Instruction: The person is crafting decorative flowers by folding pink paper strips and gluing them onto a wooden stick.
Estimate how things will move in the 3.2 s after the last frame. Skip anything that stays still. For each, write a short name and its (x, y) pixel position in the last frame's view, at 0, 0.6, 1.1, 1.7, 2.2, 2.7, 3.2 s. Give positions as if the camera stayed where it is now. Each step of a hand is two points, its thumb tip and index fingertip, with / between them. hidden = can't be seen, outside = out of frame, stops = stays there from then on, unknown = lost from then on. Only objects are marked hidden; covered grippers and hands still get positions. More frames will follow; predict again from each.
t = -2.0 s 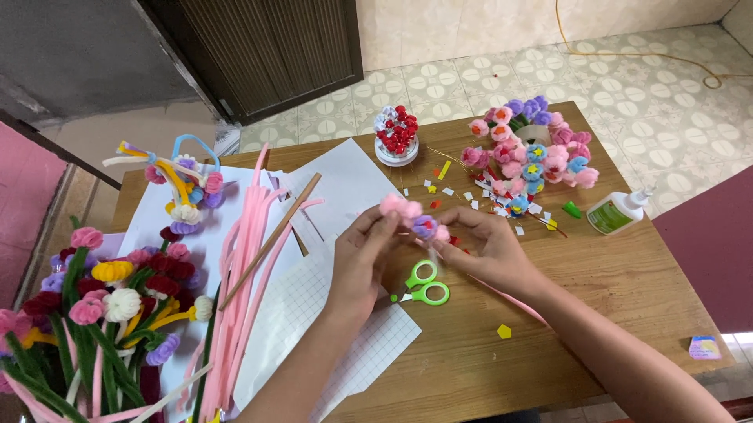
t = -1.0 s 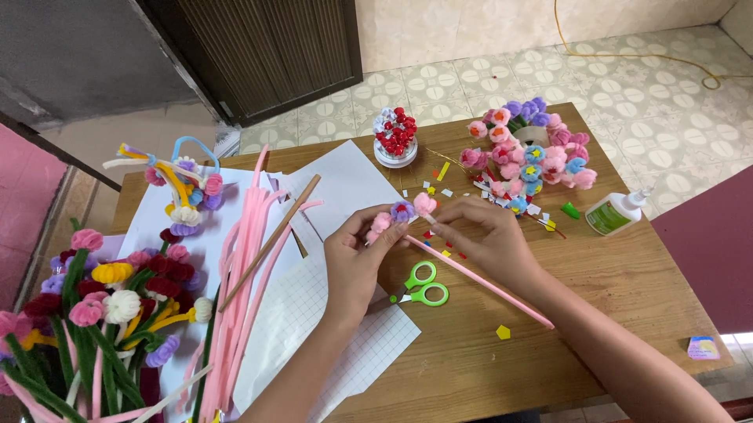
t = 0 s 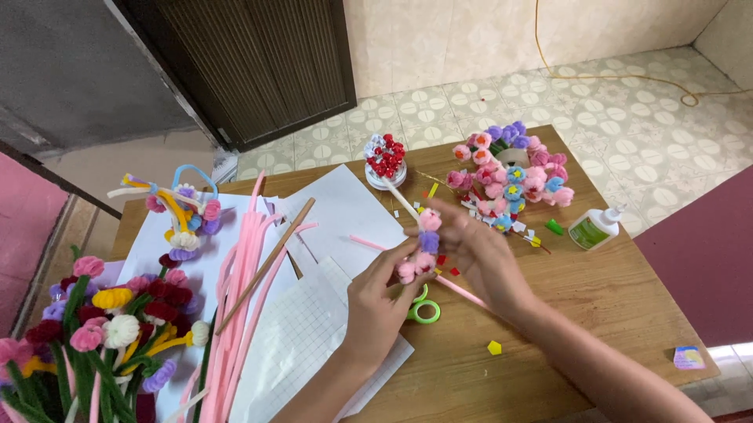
pink and purple flower sprig with white stem: (427, 241) (625, 124) (552, 136) (571, 167) (593, 158) (581, 152) (543, 163)
pink, purple and blue flower bouquet in small vase: (509, 170) (509, 170) (513, 168) (494, 192) (513, 185) (501, 185) (499, 184)
left hand: (429, 276)/(417, 245) (458, 242)/(449, 215) (506, 183)/(473, 168) (492, 171)/(459, 153) (489, 195)/(463, 147) (457, 192)/(450, 159) (455, 193)/(454, 162)
right hand: (460, 220)/(423, 203) (616, 105)/(588, 127) (539, 138)/(537, 159) (564, 177)/(564, 190) (575, 166)/(570, 170) (570, 161)/(556, 164) (535, 178)/(528, 176)

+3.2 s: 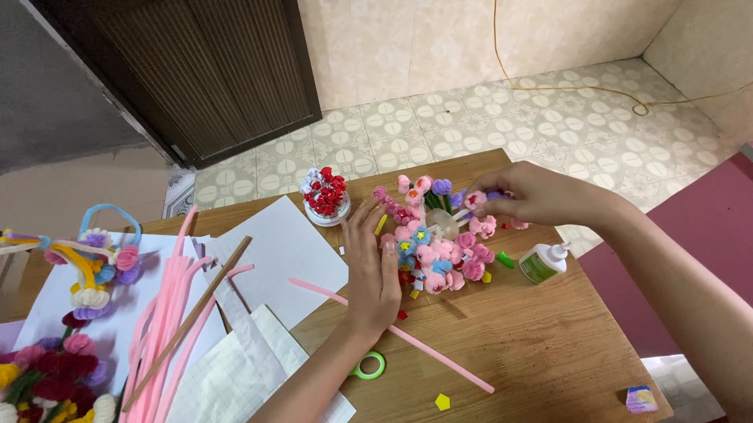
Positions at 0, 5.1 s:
pink, purple and blue flower bouquet in small vase: (437, 230) (446, 198)
right hand: (477, 218)/(472, 213) (444, 194)/(456, 186)

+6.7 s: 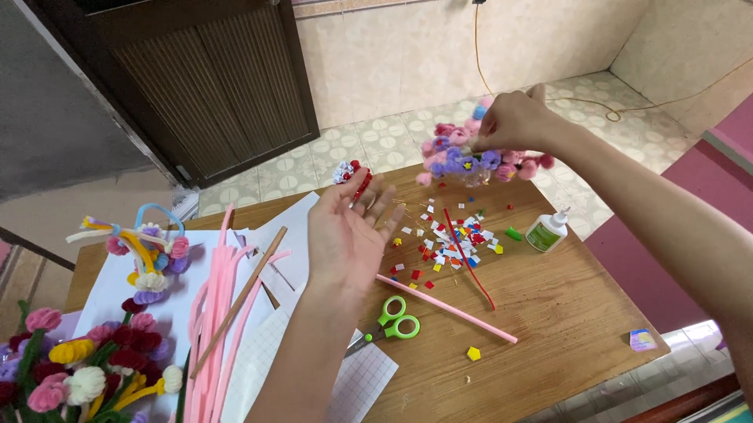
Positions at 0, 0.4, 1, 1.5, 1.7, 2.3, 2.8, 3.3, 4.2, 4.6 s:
pink, purple and blue flower bouquet in small vase: (480, 153) (478, 164) (477, 169) (477, 160) stops
pink pipe cleaner: (425, 297) (425, 297) (425, 297) (425, 297) (421, 295) (419, 267) (427, 244) (430, 243) (434, 199) (419, 180)
wooden stick: (239, 302) (239, 302) (239, 302) (239, 302) (239, 302) (251, 291) (199, 294) (345, 278) (397, 173) (357, 244)
left hand: (356, 184)/(364, 170) (336, 185)/(348, 162) (287, 190)/(293, 156) (244, 204)/(230, 175) (287, 252)/(279, 236) (255, 290)/(248, 290) (226, 287)/(216, 268) (348, 253)/(357, 226) (388, 177)/(413, 185) (404, 240)/(418, 264)
right hand: (470, 150)/(486, 147) (470, 164)/(481, 157) (467, 155)/(485, 157) (467, 208)/(442, 192) (420, 292)/(429, 284) (433, 278)/(424, 270) (439, 251)/(428, 256) (441, 250)/(430, 251) (445, 215)/(422, 208) (423, 190)/(424, 198)

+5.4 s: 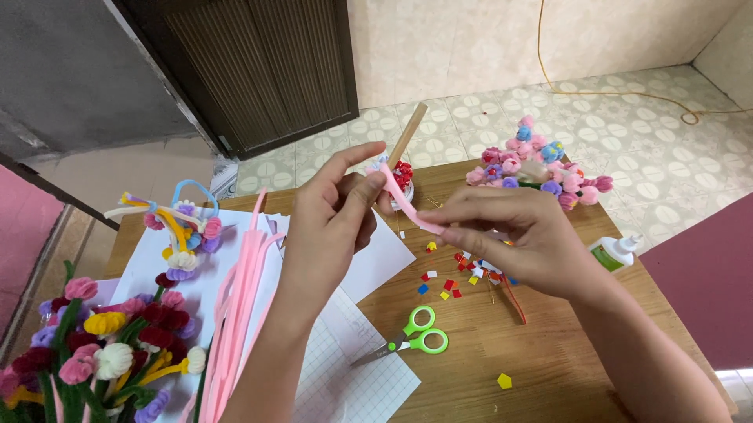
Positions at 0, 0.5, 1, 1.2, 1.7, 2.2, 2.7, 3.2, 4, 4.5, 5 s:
pink pipe cleaner: (421, 222) (436, 246) (457, 208) (449, 195) (418, 195) (447, 229) (427, 189) (444, 249) (436, 251) (449, 237) (465, 257)
wooden stick: (373, 192) (406, 243) (373, 268) (378, 247) (390, 193) (371, 274) (400, 206) (373, 279) (363, 276) (369, 269) (403, 267)
left hand: (379, 174)/(389, 149) (431, 228)/(441, 251) (443, 227)/(439, 239) (427, 202)/(429, 222) (397, 180)/(420, 175) (434, 247)/(442, 267) (405, 187)/(419, 185) (430, 250)/(432, 257) (425, 245)/(418, 264) (450, 242)/(458, 226) (461, 252)/(469, 261)
right hand: (444, 232)/(420, 216) (452, 245)/(449, 248) (472, 204)/(472, 208) (473, 203)/(481, 199) (463, 236)/(443, 224) (462, 222)/(482, 230) (473, 224)/(453, 201) (456, 227)/(454, 232) (450, 233)/(453, 233) (461, 203)/(469, 208) (475, 241)/(487, 252)

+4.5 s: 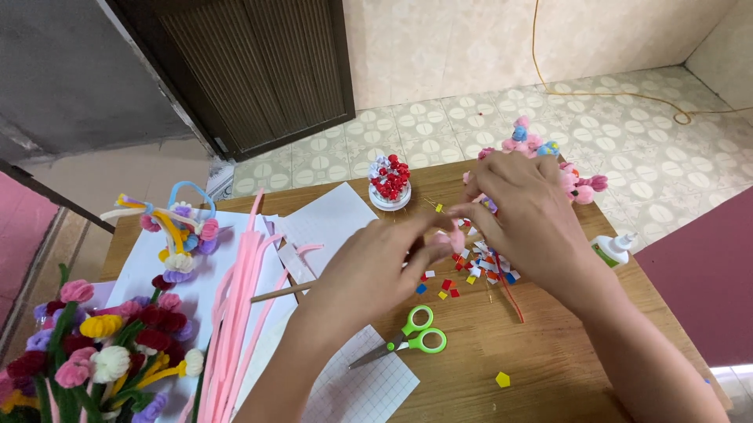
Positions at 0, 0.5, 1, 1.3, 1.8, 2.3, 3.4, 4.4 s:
pink pipe cleaner: (451, 239) (465, 259) (458, 240) (435, 194) (431, 191) (433, 194) (454, 200) (443, 209)
wooden stick: (371, 271) (408, 268) (388, 270) (396, 239) (410, 219) (421, 218) (411, 303) (411, 303)
left hand: (451, 244)/(458, 228) (462, 254)/(470, 262) (450, 243)/(456, 245) (434, 195)/(444, 201) (432, 190)/(444, 192) (441, 201)/(447, 202) (467, 212)/(462, 194) (444, 211)/(443, 213)
right hand: (461, 205)/(469, 210) (475, 242)/(487, 253) (464, 218)/(470, 224) (460, 182)/(471, 187) (445, 194)/(454, 199) (446, 200)/(451, 208) (466, 204)/(464, 202) (461, 208)/(463, 219)

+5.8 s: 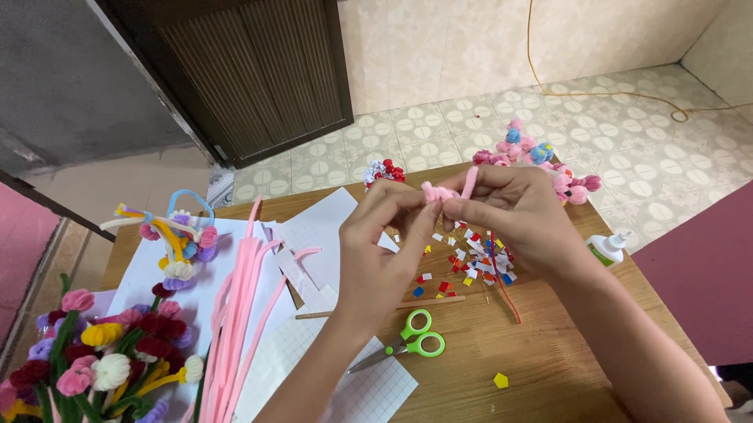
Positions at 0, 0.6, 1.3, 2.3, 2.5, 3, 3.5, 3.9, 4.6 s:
left hand: (439, 205)/(440, 205) (429, 207)/(436, 214) (438, 212)/(435, 224) (431, 207)/(438, 201) (437, 208)/(444, 204) (428, 202)/(435, 208) (431, 206)/(424, 215) (432, 213)/(437, 211) (424, 206)/(429, 203)
right hand: (444, 205)/(437, 194) (437, 217)/(432, 193) (453, 205)/(441, 191) (454, 201)/(439, 181) (452, 200)/(440, 186) (435, 211)/(435, 187) (457, 183)/(435, 178) (456, 182)/(437, 189) (457, 208)/(430, 205)

